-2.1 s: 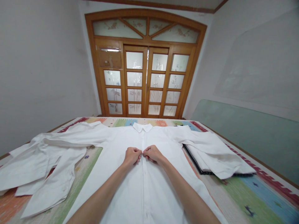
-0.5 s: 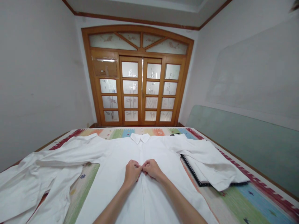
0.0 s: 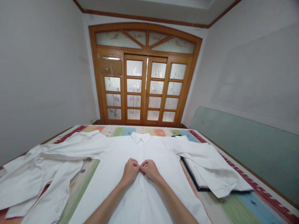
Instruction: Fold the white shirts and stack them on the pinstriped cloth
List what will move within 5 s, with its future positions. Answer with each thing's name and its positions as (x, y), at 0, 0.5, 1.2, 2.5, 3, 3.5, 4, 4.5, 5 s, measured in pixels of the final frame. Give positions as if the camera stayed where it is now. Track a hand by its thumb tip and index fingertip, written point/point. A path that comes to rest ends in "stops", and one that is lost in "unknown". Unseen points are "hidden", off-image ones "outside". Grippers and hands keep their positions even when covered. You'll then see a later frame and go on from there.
white button-up shirt: (141, 175) (140, 175) (140, 177) (140, 180) (139, 180) (140, 181) (141, 182) stops
left hand: (138, 166)/(140, 169) (138, 165)/(139, 168) (137, 165)/(139, 168) (136, 168)/(140, 169) (135, 168)/(140, 168) (136, 167)/(140, 167) (138, 174)/(139, 174) (144, 181)/(141, 178) (144, 182)/(142, 189)

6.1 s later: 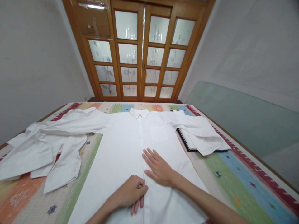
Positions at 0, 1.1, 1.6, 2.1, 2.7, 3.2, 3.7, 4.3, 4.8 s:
left hand: (151, 190)/(142, 200) (150, 190)/(143, 198) (150, 190)/(143, 197) (148, 182)/(146, 182) (140, 159)/(143, 157) (142, 156)/(144, 157) (143, 155)/(142, 155) (143, 155)/(142, 158) (140, 156)/(141, 159)
right hand: (146, 173)/(142, 156) (141, 138)/(141, 137) (135, 134)/(138, 126) (137, 150)/(140, 138) (145, 156)/(144, 157) stops

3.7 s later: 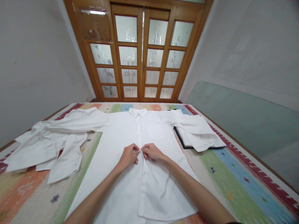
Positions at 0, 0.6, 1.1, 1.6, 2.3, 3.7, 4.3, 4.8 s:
left hand: (140, 151)/(139, 151) (139, 151)/(139, 154) (137, 152)/(138, 155) (137, 151)/(137, 155) (136, 153)/(139, 153) (114, 151)/(112, 142) (114, 151)/(112, 143) (110, 151)/(108, 143)
right hand: (143, 151)/(141, 153) (142, 155)/(140, 153) (142, 153)/(140, 153) (141, 152)/(140, 153) (140, 153)/(140, 151) (177, 175)/(184, 160) (161, 150)/(160, 141) (166, 145)/(169, 136)

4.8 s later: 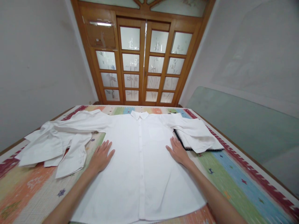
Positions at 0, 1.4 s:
left hand: (113, 151)/(111, 143) (139, 179)/(142, 180)
right hand: (166, 147)/(170, 138) (146, 178)/(144, 179)

